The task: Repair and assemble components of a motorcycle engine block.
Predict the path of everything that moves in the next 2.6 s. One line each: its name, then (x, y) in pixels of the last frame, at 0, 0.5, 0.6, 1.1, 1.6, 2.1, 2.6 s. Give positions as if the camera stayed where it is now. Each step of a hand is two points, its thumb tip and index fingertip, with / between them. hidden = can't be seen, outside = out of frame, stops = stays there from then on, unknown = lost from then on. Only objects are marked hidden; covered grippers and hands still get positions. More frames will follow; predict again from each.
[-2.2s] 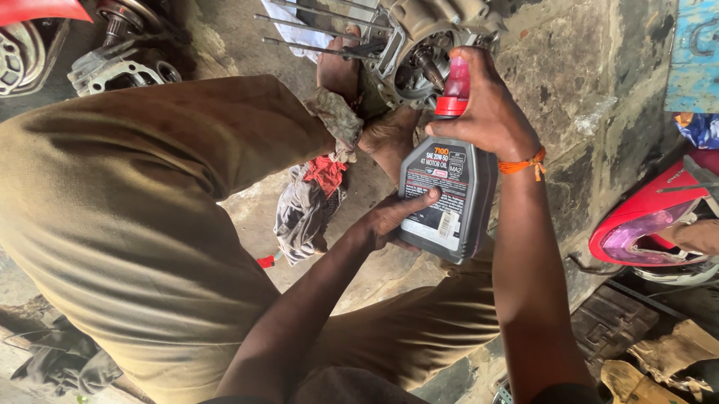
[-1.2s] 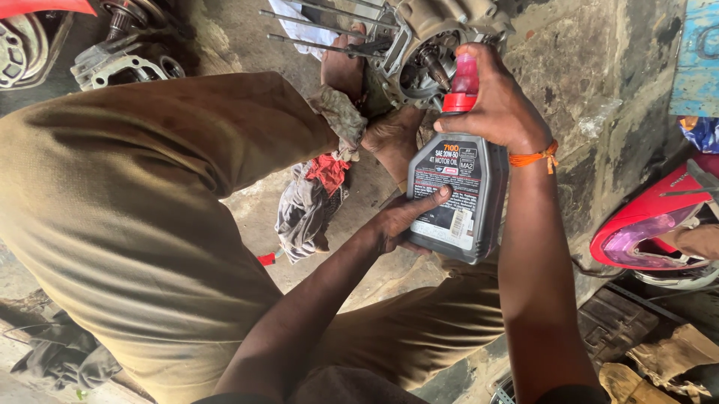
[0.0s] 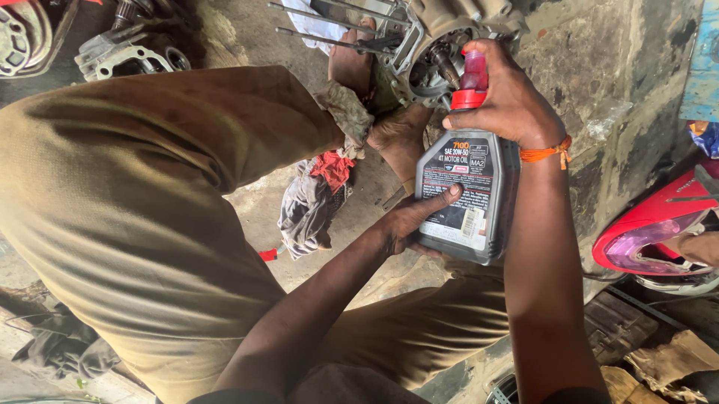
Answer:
grey motor oil bottle with red spout: (466, 182) (463, 183) (462, 183) (464, 183) (443, 161) (429, 150) (384, 96)
left hand: (452, 190)/(441, 206) (451, 192)/(446, 203) (452, 191)/(445, 206) (452, 192)/(445, 200) (426, 180)/(424, 161) (410, 174)/(398, 122) (323, 130)/(329, 103)
right hand: (449, 126)/(469, 48) (447, 125)/(466, 46) (446, 125)/(467, 45) (454, 121)/(480, 40) (455, 99)/(506, 35) (507, 57)/(496, 40) outside

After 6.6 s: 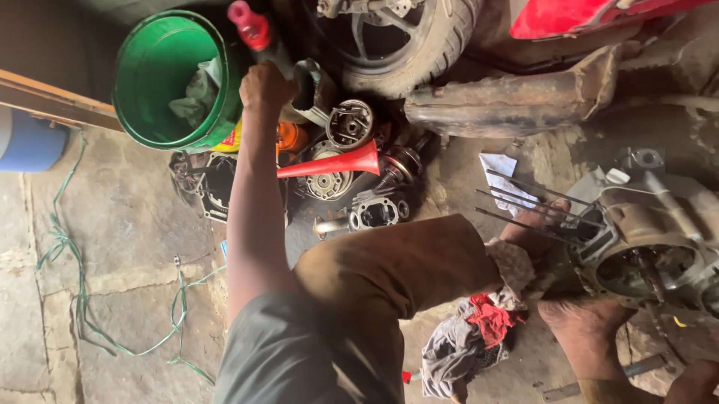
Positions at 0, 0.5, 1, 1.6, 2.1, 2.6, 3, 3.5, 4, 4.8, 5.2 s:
engine crankcase with long studs: (652, 241) (652, 241) (652, 241) (617, 265) (623, 254) (624, 243) (626, 237) (622, 234) (618, 238) (628, 251) (625, 241)
left hand: (301, 71)/(270, 75) (432, 123)/(427, 116) (453, 331)/(442, 326) (442, 235)/(439, 225) (500, 239)/(515, 225) (507, 234)/(523, 229) (480, 211)/(492, 213) (471, 227)/(473, 213) (499, 235)/(489, 221) (541, 239)/(526, 224) (521, 217)/(518, 209)
right hand: (693, 356)/(710, 339) (654, 314)/(683, 285) (634, 302)/(638, 279) (601, 293)/(608, 281) (606, 293)/(608, 301) (596, 269)/(615, 266) (608, 261)/(593, 271) (607, 262)/(591, 282) (610, 267)/(596, 273) (646, 319)/(638, 317) (535, 261)/(545, 249)

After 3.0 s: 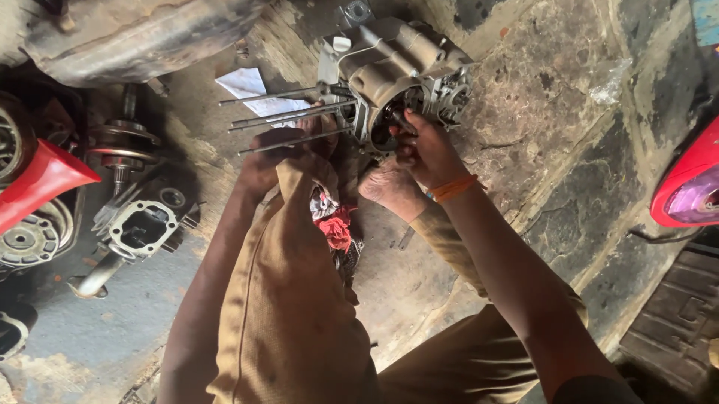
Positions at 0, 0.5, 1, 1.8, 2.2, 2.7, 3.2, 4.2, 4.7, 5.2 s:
engine crankcase with long studs: (402, 84) (399, 83) (398, 89) (410, 97) (399, 91) (397, 83) (402, 79) (397, 71) (391, 76) (391, 73)
left hand: (285, 142)/(299, 136) (287, 164)/(280, 149) (305, 159)/(289, 152) (346, 133)/(328, 127) (314, 126)/(308, 120) (328, 117)/(336, 118) (331, 100)/(335, 118) (323, 73)/(332, 116) (318, 81)/(334, 104) (320, 98)/(338, 95)
right hand: (404, 115)/(400, 131) (406, 115)/(407, 139) (410, 118)/(404, 130) (452, 143)/(447, 145) (349, 160)/(348, 144) (345, 139)/(333, 106) (335, 158)/(338, 116) (339, 158)/(335, 130) (358, 135)/(355, 102) (337, 142)/(335, 111)

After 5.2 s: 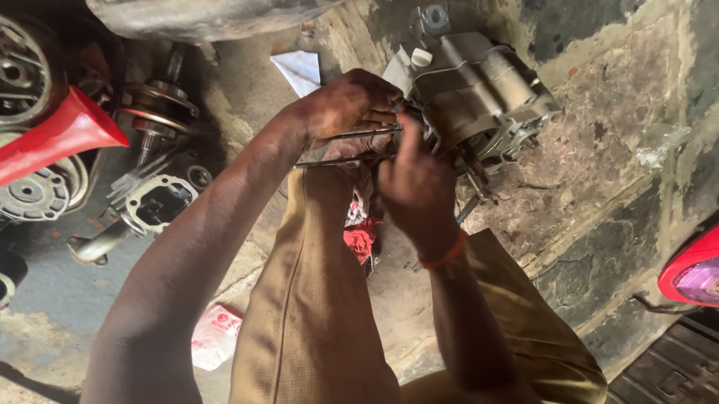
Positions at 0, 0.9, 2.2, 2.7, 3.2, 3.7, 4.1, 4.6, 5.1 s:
engine crankcase with long studs: (474, 95) (427, 88) (433, 90) (429, 90) (424, 83) (441, 81) (462, 77) stops
left hand: (381, 96)/(398, 97) (361, 52)/(377, 90) (374, 110)/(387, 105) (378, 107)/(381, 107) (377, 109)/(387, 101) (381, 111)/(376, 114) (385, 118)/(373, 117) (382, 115)/(388, 111) (369, 116)/(374, 107)
right hand: (396, 154)/(403, 120) (396, 104)/(399, 116) (436, 134)/(446, 81) (332, 149)/(340, 83) (441, 144)/(466, 87) (406, 170)/(408, 145) (366, 163)/(409, 128) (362, 163)/(390, 132) (372, 172)/(384, 155)

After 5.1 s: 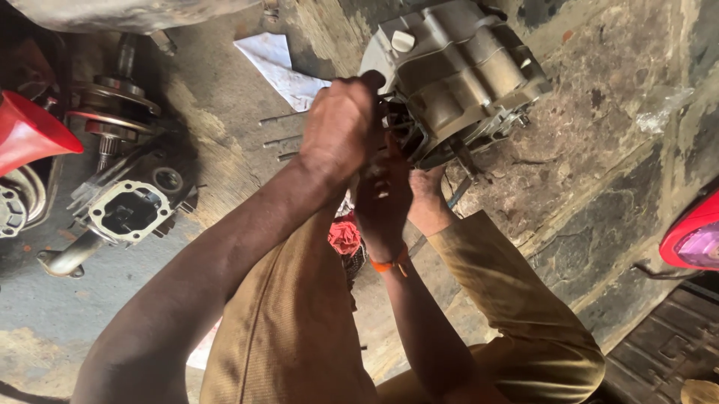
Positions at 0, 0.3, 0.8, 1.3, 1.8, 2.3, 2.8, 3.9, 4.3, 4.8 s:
engine crankcase with long studs: (458, 73) (456, 73) (536, 127) (643, 256) (551, 181) (519, 157) (548, 185) (522, 290) stops
dirty off-white rag: hidden hidden hidden (360, 193) (369, 173) (351, 161) (348, 163) (425, 253) (407, 269) (414, 248)
left hand: (355, 114)/(361, 103) (367, 127)/(366, 114) (374, 103)/(370, 91) (378, 98)/(364, 91) (397, 180)/(376, 171) (367, 174)/(358, 174) (360, 173)/(348, 162) (425, 263)/(434, 254) (375, 228)/(374, 221) (418, 251)/(418, 232)
right hand: (362, 174)/(374, 156) (404, 178)/(413, 161) (468, 162)/(479, 151) (476, 164)/(468, 165) (474, 151)/(461, 168) (480, 139)/(464, 153) (461, 161)/(473, 166) (392, 224)/(379, 215) (412, 249)/(395, 229) (436, 247)/(424, 234)

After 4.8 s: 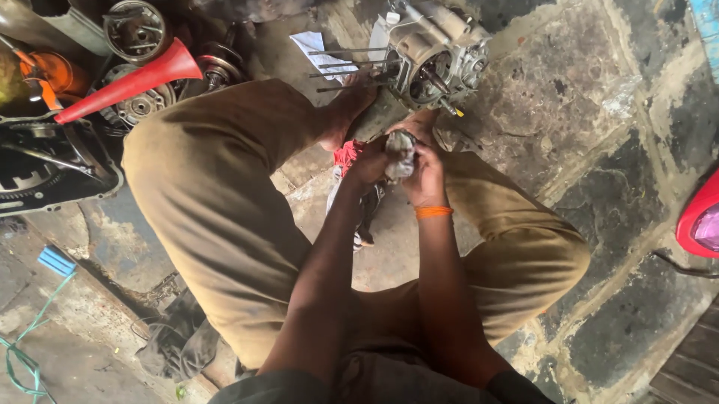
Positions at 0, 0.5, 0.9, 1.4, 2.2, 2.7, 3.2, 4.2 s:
engine crankcase with long studs: (436, 53) (436, 53) (426, 48) (417, 44) (421, 55) (424, 64) (412, 53) (412, 53)
dirty off-white rag: (399, 155) (386, 141) (376, 130) (364, 117) (384, 120) (385, 126) (381, 96) (382, 89)
left hand: (400, 152)/(401, 142) (415, 142)/(413, 137) (400, 110)/(397, 97) (389, 118)/(394, 100) (378, 105)/(375, 91) (380, 116)/(381, 96) (371, 107)/(359, 88) (379, 112)/(378, 111)
right hand: (415, 148)/(407, 142) (406, 157)/(406, 146) (377, 115)/(375, 110) (434, 101)/(439, 114) (447, 108)/(447, 119) (449, 109)/(448, 121) (446, 121)/(416, 127) (390, 115)/(385, 89)

